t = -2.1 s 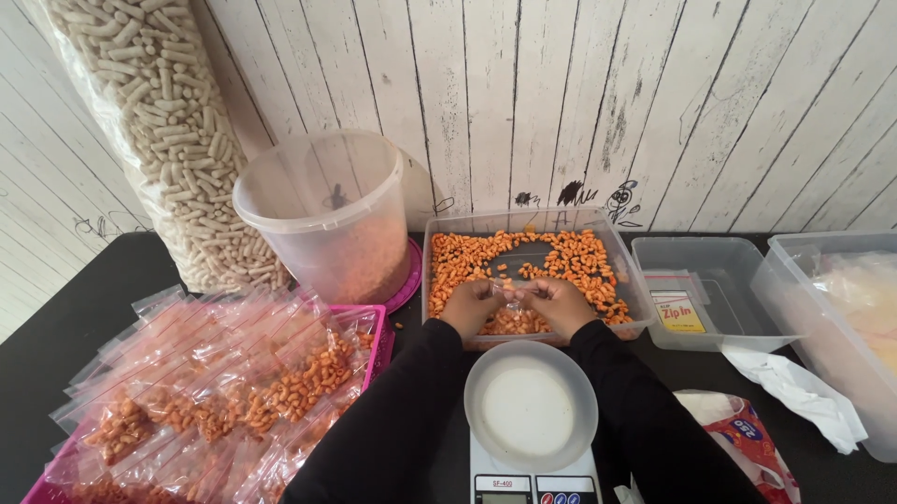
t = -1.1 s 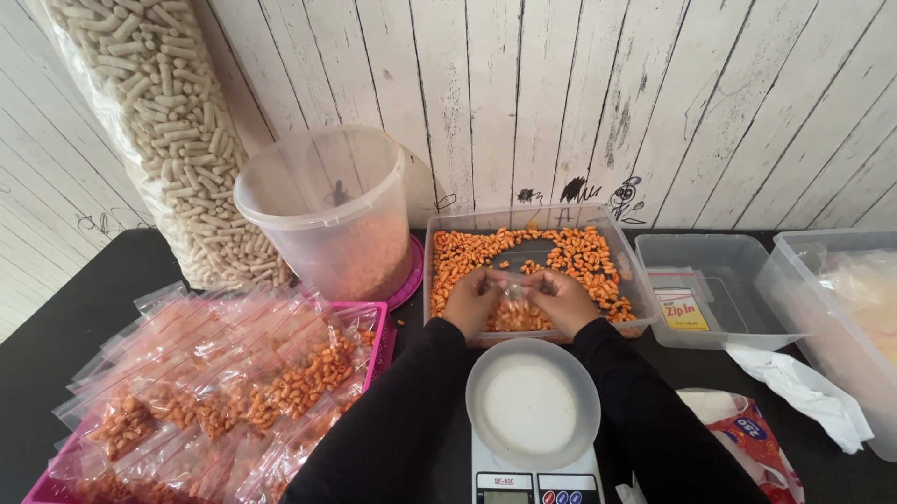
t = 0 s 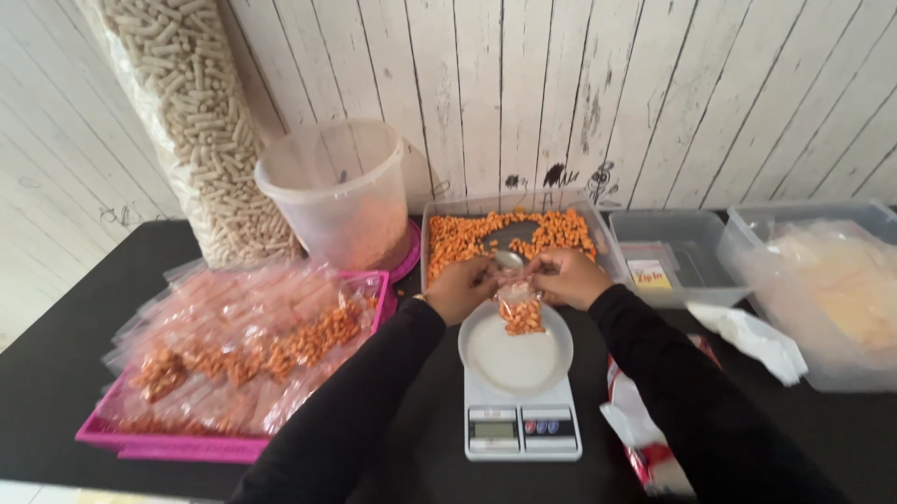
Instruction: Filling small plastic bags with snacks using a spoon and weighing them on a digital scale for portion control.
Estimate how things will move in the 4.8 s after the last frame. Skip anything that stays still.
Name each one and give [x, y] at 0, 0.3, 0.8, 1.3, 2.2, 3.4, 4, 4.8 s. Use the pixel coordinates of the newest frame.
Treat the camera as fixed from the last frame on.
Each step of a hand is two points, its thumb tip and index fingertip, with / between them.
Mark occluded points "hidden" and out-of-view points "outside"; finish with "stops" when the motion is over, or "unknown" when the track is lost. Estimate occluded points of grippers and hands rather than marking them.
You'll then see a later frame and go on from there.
small zip bag filled with orange snacks: [520, 305] [509, 311] [516, 310] [519, 304] [522, 269] [544, 308] [538, 312] [517, 302]
left hand: [498, 279]/[497, 278] [492, 293]/[489, 273] [474, 282]/[456, 259] [492, 297]/[482, 276] [463, 262]/[456, 245] [547, 444]/[437, 360] [526, 307]/[518, 278] [505, 291]/[500, 286]
right hand: [532, 280]/[528, 273] [535, 287]/[534, 274] [589, 294]/[584, 272] [559, 293]/[558, 279] [540, 258]/[534, 253] [558, 290]/[554, 278] [554, 291]/[550, 277] [528, 286]/[526, 279]

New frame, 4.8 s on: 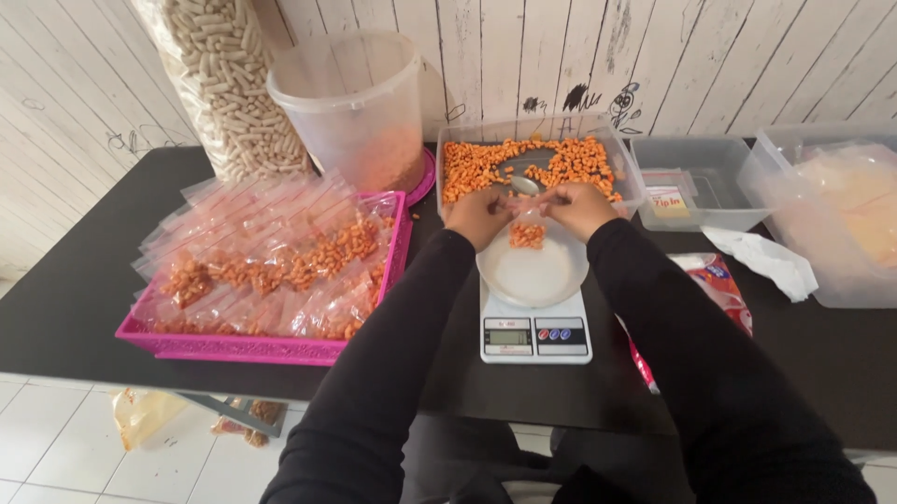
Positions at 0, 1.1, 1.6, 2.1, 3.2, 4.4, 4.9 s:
small zip bag filled with orange snacks: [527, 224] [518, 218] [452, 224] [229, 291] hidden hidden hidden
left hand: [515, 212]/[510, 208] [511, 214]/[501, 195] [442, 227]/[433, 216] [207, 269]/[196, 265] [432, 208]/[429, 197] [514, 182]/[506, 187] [529, 179]/[522, 168]
right hand: [539, 208]/[536, 202] [535, 203]/[535, 197] [477, 202]/[476, 191] [219, 306]/[208, 294] [505, 193]/[497, 178] [678, 195]/[690, 198] [569, 150]/[565, 147]

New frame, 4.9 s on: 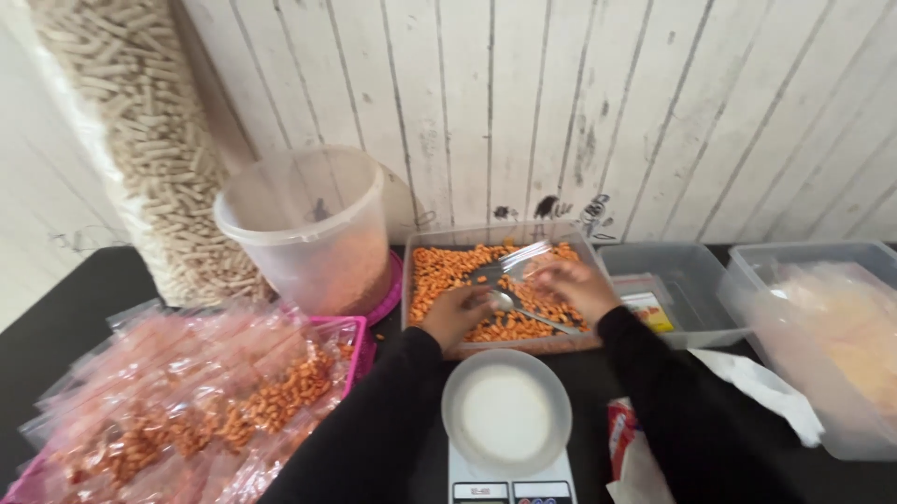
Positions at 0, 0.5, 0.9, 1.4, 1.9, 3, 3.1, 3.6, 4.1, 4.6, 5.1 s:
small empty clear zip bag: [519, 263] [486, 298] [486, 307] [481, 301] [487, 304] [489, 305] [491, 307] [492, 287] [478, 296] stops
left hand: [499, 307]/[492, 291] [488, 290]/[484, 288] [487, 303]/[482, 298] [476, 296]/[468, 291] [486, 309]/[486, 302] [487, 315]/[484, 315] [493, 310]/[492, 308] [473, 286]/[454, 278] [454, 276]/[459, 285] stops
right hand: [540, 276]/[536, 270] [494, 302]/[492, 303] [490, 301]/[490, 297] [491, 301]/[488, 296] [491, 310]/[492, 309] [497, 307]/[482, 302] [495, 306]/[484, 300] [503, 293]/[499, 278] [498, 305]/[488, 283] [512, 298]/[500, 284] [501, 293]/[497, 287]

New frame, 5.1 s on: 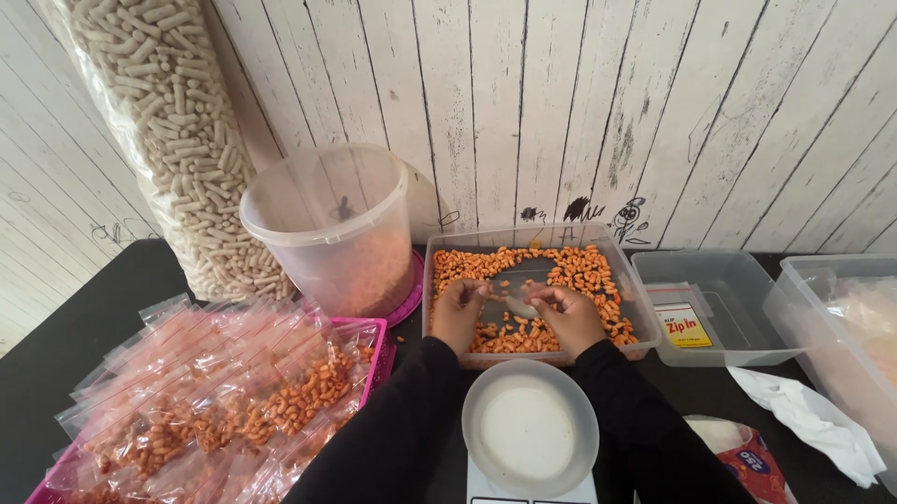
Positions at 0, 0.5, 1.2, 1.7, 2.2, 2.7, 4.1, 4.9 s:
small empty clear zip bag: [510, 298] [514, 298] [505, 300] [511, 299] [507, 296] [512, 311] [502, 295] [509, 319]
left hand: [484, 287]/[486, 287] [494, 289]/[499, 288] [493, 287]/[499, 285] [488, 286]/[493, 285] [511, 320]/[502, 270] [516, 334]/[519, 292] [472, 291]/[472, 273] [511, 346]/[515, 300]
right hand: [532, 301]/[527, 295] [537, 294]/[531, 292] [526, 304]/[529, 306] [529, 300]/[523, 286] [511, 328]/[504, 306] [518, 344]/[524, 340] [519, 314]/[518, 313] [523, 340]/[521, 348]

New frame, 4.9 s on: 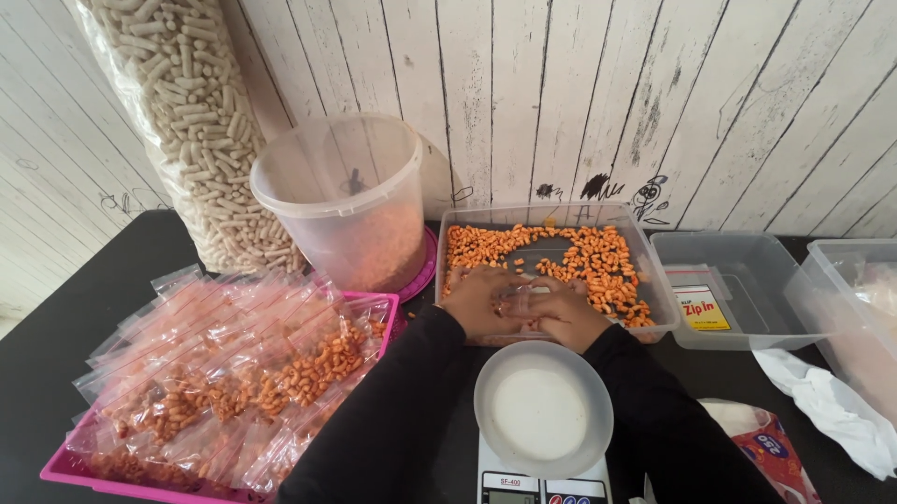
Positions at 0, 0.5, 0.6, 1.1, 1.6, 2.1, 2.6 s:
small empty clear zip bag: [520, 302] [516, 295] [516, 295] [509, 288] [509, 282] [505, 278] [508, 285]
metal spoon: hidden hidden hidden [559, 298] [576, 286] [548, 297] [582, 265]
left hand: [521, 330]/[526, 284] [516, 318]/[519, 281] [516, 320]/[518, 282] [531, 308]/[519, 273] [527, 301]/[511, 266] [521, 294]/[500, 257] [524, 306]/[507, 266]
right hand: [533, 324]/[531, 332] [545, 316]/[517, 304] [540, 319]/[513, 307] [598, 320]/[605, 324] [617, 281]/[611, 277] [562, 275]/[553, 289] [640, 235]/[627, 248]

